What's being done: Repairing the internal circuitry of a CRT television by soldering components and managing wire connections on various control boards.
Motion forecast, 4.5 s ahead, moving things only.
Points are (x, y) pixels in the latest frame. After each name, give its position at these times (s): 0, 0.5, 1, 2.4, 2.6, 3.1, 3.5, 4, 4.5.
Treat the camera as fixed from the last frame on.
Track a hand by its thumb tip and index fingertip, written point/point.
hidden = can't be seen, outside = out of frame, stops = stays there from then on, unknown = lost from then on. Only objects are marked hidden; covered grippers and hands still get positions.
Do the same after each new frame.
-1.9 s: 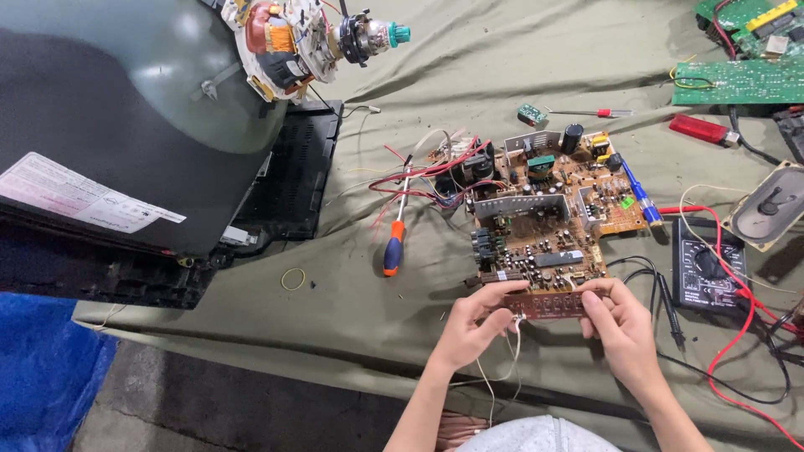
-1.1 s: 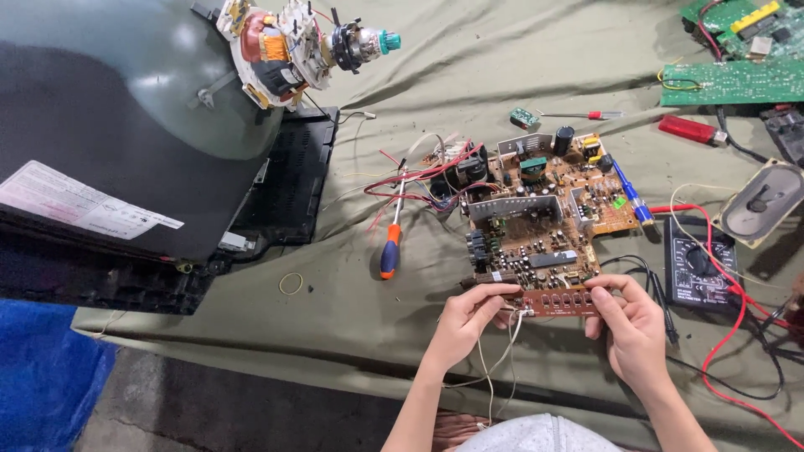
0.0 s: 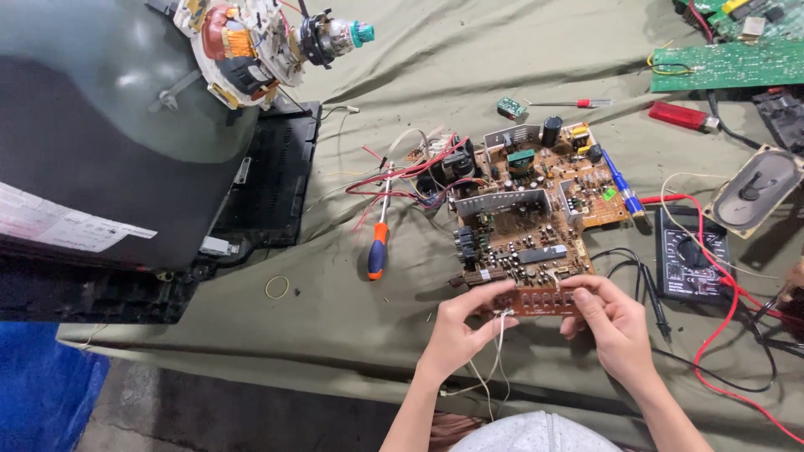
small brown button circuit board: (540, 301) (543, 310) (542, 329) (530, 306) (533, 313) (537, 316) stops
blue tester screwdriver: (623, 186) (623, 186) (626, 184) (648, 317) (625, 332) (594, 373) (587, 376) (576, 383) (573, 385)
left hand: (514, 323)/(511, 285) (525, 333)/(517, 300) (519, 343)/(515, 311) (518, 328)/(512, 295) (521, 327)/(516, 301) (525, 332)/(517, 303) stops
right hand: (580, 294)/(564, 285) (661, 270)/(655, 260) (629, 203)/(639, 187) (616, 293)/(614, 315) (591, 300)/(592, 328) (569, 340)/(573, 354) (563, 344)/(572, 363) (550, 350)/(567, 365) (551, 350)/(574, 372)

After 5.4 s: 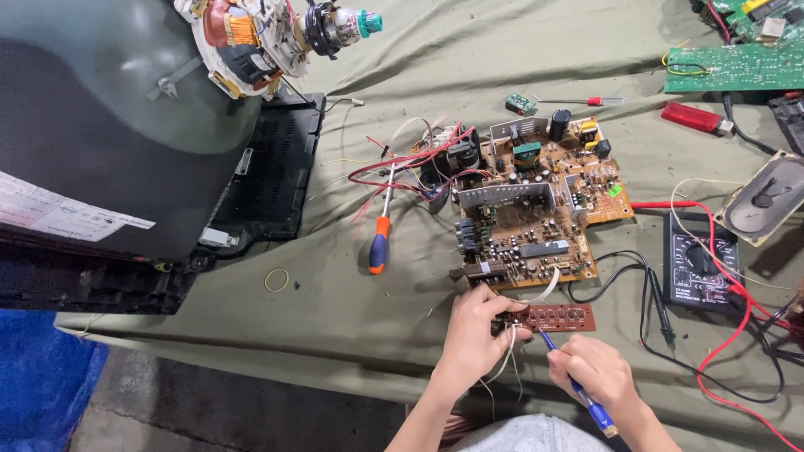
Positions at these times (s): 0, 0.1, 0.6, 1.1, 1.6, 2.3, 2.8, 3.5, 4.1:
blue tester screwdriver: (577, 385) (576, 388) (574, 389) (599, 388) (594, 388) (591, 391) (607, 386) (603, 383) (599, 384)
right hand: (552, 356)/(562, 363) (550, 356)/(559, 363) (550, 356)/(558, 362) (575, 355)/(573, 363) (576, 353)/(592, 376) (569, 353)/(592, 378) (588, 353)/(591, 374) (586, 353)/(596, 374) (580, 353)/(587, 363)

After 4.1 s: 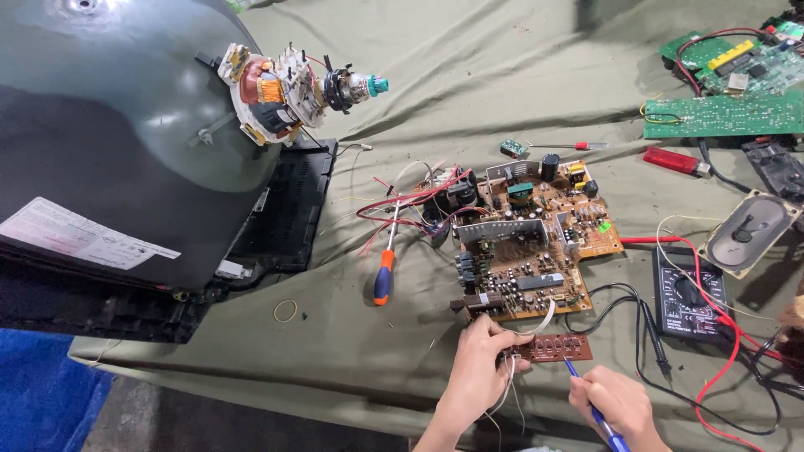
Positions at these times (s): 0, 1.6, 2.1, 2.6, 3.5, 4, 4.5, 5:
blue tester screwdriver: (597, 413) hidden hidden (606, 382) (621, 405) (614, 408) (606, 409) (618, 409)
left hand: (523, 360)/(529, 336) (545, 351)/(544, 341) (549, 361)/(549, 341) (551, 356)/(552, 338) (548, 349)/(550, 333) (546, 349)/(548, 333) (544, 346)/(549, 332) (542, 346)/(542, 324)

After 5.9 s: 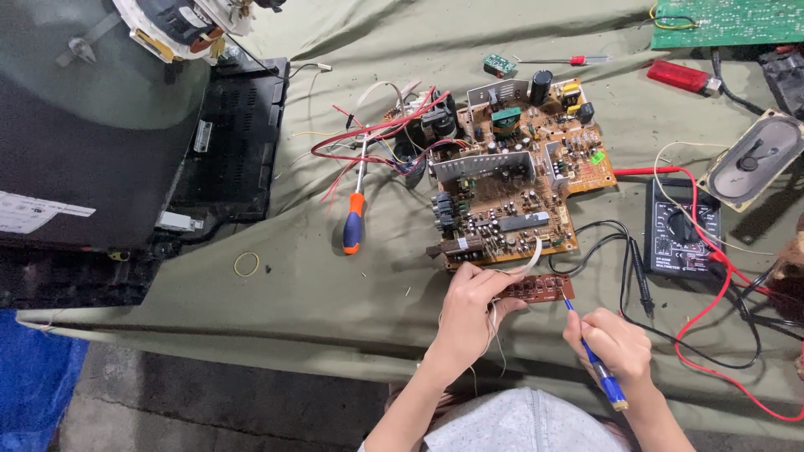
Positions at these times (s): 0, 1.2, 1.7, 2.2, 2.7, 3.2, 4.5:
blue tester screwdriver: (595, 358) (632, 345) (637, 341) (567, 341) (560, 348) (553, 352) (527, 360)
left hand: (526, 299)/(526, 270) (508, 317)/(511, 277) (481, 311)/(478, 294) (489, 296)/(489, 289) stops
right hand: (574, 315)/(594, 347) (610, 310)/(606, 332) (619, 313)/(621, 322) (541, 327)/(553, 322) (537, 332)/(558, 344) (532, 333)/(546, 347) (512, 349)/(511, 334)

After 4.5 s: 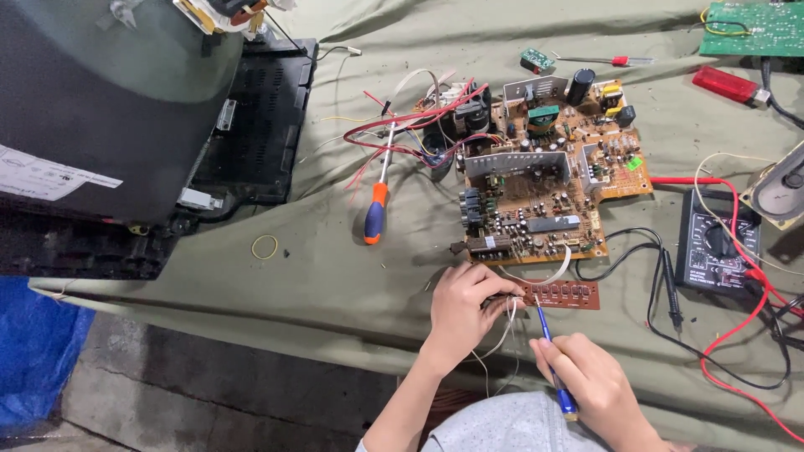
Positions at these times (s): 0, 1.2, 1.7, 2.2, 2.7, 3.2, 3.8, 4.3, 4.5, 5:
blue tester screwdriver: (555, 364) (585, 302) (597, 343) (595, 348) (586, 356) (573, 355) (572, 348) (594, 318) (592, 299) (596, 349)
right hand: (539, 352)/(541, 337) (554, 299)/(571, 319) (578, 325)/(580, 345) (571, 331)/(587, 338) (563, 342)/(577, 342) (550, 338)/(571, 350) (550, 332)/(579, 348) (563, 302)/(602, 326) (561, 288)/(600, 309) (573, 337)/(581, 347)

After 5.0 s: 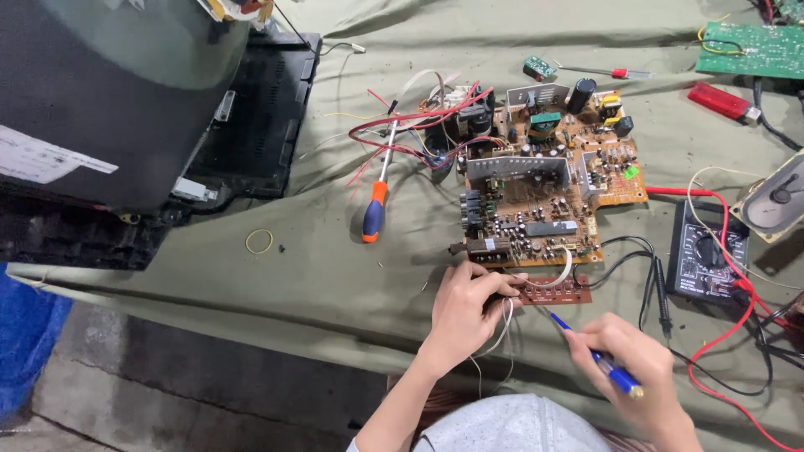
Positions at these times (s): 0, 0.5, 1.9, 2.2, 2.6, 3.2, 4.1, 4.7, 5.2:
blue tester screwdriver: (594, 354) (602, 370) (587, 355) (588, 345) (596, 312) (623, 346) (591, 361) (608, 335) (607, 357)
right hand: (571, 342)/(579, 351) (576, 352)/(592, 358) (564, 337)/(584, 352) (561, 327)/(586, 347) (562, 301)/(600, 324) (603, 322)/(612, 343) (573, 341)/(597, 362) (580, 314)/(612, 337) (588, 346)/(609, 361)

